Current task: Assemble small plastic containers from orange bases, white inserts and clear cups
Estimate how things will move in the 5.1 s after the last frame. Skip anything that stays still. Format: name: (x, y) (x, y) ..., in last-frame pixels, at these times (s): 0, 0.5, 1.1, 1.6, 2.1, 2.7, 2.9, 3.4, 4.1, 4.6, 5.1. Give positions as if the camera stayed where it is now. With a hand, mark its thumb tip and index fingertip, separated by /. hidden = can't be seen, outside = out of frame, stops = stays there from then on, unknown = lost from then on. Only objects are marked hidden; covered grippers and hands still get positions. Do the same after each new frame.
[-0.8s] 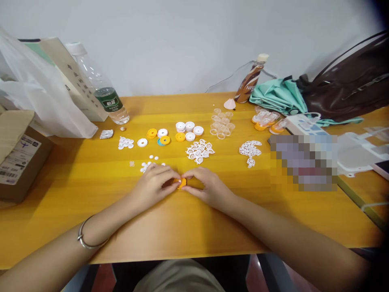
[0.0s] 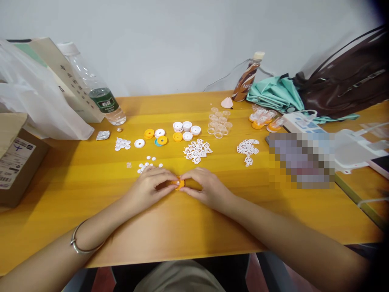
small white gear: hidden hidden hidden hidden hidden hidden hidden (152, 184) (162, 183) (168, 187) (174, 192)
left hand: (175, 185)/(178, 182) (171, 189)/(179, 185) (171, 191)/(179, 187) (171, 195)/(179, 187) (146, 162)/(151, 157) (148, 184)/(148, 182) (150, 183)/(150, 183) (151, 184)/(152, 185) (158, 185)/(165, 186) (171, 193)/(176, 192) (167, 192)/(173, 191)
right hand: (182, 188)/(181, 183) (184, 188)/(180, 184) (183, 187)/(181, 187) (183, 187)/(182, 188) (182, 189)/(179, 182) (182, 192)/(177, 177) (182, 192)/(177, 179) (182, 192)/(177, 181) (180, 196)/(178, 184) stops

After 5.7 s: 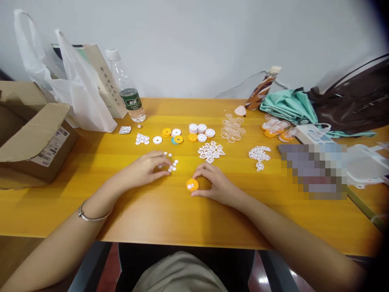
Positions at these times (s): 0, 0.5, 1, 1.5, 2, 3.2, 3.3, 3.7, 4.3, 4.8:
small white gear: (190, 187) (189, 186) (189, 187) (189, 187) (191, 185) (190, 183) (190, 183) (190, 184) (190, 183) (193, 179)
left hand: (169, 172)/(172, 168) (171, 172)/(171, 172) (176, 173)/(179, 174) (192, 190)/(193, 180) (192, 192)/(196, 183) (193, 192)/(196, 181) (193, 192)/(196, 181) (192, 192)/(196, 181) (192, 190)/(198, 181) (189, 184)/(202, 175)
right hand: (192, 195)/(194, 181) (194, 194)/(201, 178) (205, 172)/(207, 174) (201, 181)/(195, 181) (202, 181)/(196, 184) (201, 189)/(196, 189) (201, 188)/(197, 189) (201, 188)/(196, 190) (201, 182)/(199, 182) (199, 185)/(198, 168)

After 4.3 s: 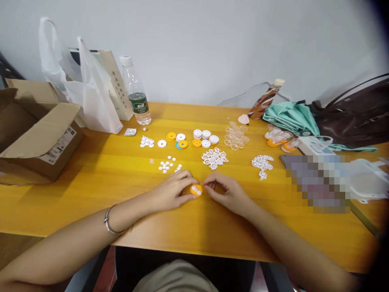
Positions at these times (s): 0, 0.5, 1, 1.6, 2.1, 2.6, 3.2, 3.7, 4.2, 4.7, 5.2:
orange round base: (196, 191) (198, 187) (199, 179) (200, 181) (201, 176) (202, 177) (204, 176) (201, 169) (198, 169) (196, 174) (196, 179)
small white gear: (193, 188) (197, 185) (200, 176) (201, 178) (201, 174) (203, 174) (205, 173) (203, 166) (199, 166) hidden hidden
small white gear: (199, 193) (199, 190) (199, 183) (199, 184) (200, 181) (202, 181) (203, 180) (200, 172) (196, 173) hidden hidden
white round cap: (198, 133) (198, 133) (198, 133) (198, 133) (198, 133) (198, 133) (191, 141) (187, 164) (189, 166) (192, 174) (193, 178)
left hand: (195, 196)/(202, 187) (194, 189)/(206, 181) (194, 182)/(200, 175) (195, 184)/(204, 175) (190, 177)/(196, 167) (192, 141)/(195, 135) (189, 139)/(196, 135) (184, 163)/(190, 156) (188, 171)/(191, 159) (195, 183)/(196, 171) (196, 186)/(194, 174)
right hand: (205, 188)/(203, 188) (204, 191)/(202, 174) (203, 185)/(200, 172) (203, 186)/(200, 173) (203, 185)/(201, 172) (204, 185)/(203, 171) (207, 183)/(204, 170) (202, 176)/(202, 163) (198, 178)/(197, 164) (197, 184)/(193, 168) (196, 186)/(195, 174)

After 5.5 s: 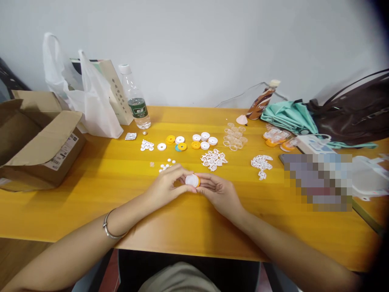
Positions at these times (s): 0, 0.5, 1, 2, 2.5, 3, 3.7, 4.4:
white perforated disc insert: hidden hidden hidden (261, 173) (246, 172) (190, 166) stops
left hand: (195, 190)/(194, 178) (195, 192)/(196, 180) (196, 190)/(192, 175) (189, 192)/(192, 186) (190, 196)/(192, 181) (188, 176)/(188, 172) (187, 176)/(187, 169) (185, 175)/(189, 165)
right hand: (196, 188)/(194, 176) (195, 190)/(194, 179) (195, 190)/(192, 177) (258, 167)/(272, 170) (242, 173)/(243, 168) (195, 167)/(198, 164) (206, 165)/(204, 167) (209, 162)/(208, 156)

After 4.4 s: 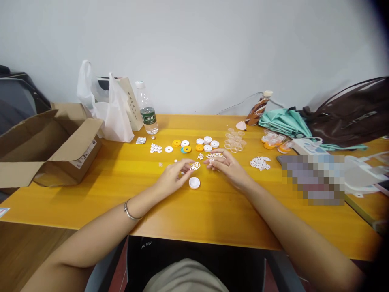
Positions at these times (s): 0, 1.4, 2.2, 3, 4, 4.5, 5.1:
white perforated disc insert: (195, 166) (196, 167) (200, 174) (200, 174) (201, 174) (199, 169) (212, 159)
white openwork insert: (207, 161) (210, 167) (204, 174) (203, 173) (204, 174) (199, 169) (213, 159)
left hand: (192, 172)/(195, 164) (190, 170)/(192, 167) (195, 177)/(196, 175) (195, 178)/(197, 177) (196, 178)/(197, 174) (197, 178)/(197, 177) (199, 158)/(200, 157)
right hand: (212, 160)/(211, 156) (211, 169)/(209, 162) (202, 177)/(199, 169) (202, 177)/(200, 170) (202, 177)/(204, 173) (201, 173)/(201, 167) (213, 161)/(214, 156)

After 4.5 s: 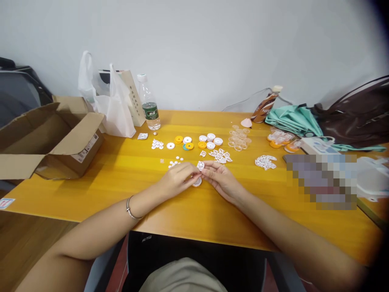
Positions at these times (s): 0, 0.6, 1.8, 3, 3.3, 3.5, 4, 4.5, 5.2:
white perforated disc insert: (201, 166) (215, 156) (201, 167) (200, 165) (196, 168) (197, 169) (194, 167) (195, 174) (198, 179)
white openwork insert: (201, 166) (216, 157) (203, 168) hidden hidden hidden hidden hidden hidden
small white openwork insert: (203, 154) (203, 153) (199, 166) hidden hidden hidden hidden hidden hidden
left hand: (198, 175)/(199, 175) (201, 155)/(202, 154) (200, 170)/(204, 166) (202, 167)/(200, 165) (199, 169)/(199, 168) (200, 172)/(201, 171) (197, 170)/(199, 168) (197, 177)/(200, 175) (198, 178)/(199, 180)
right hand: (203, 170)/(203, 164) (215, 158)/(217, 154) (206, 168)/(203, 166) (205, 167)/(204, 168) (217, 155)/(223, 143) (295, 117)/(320, 109) (215, 164)/(216, 155) (194, 187)/(197, 178) (196, 186)/(199, 181)

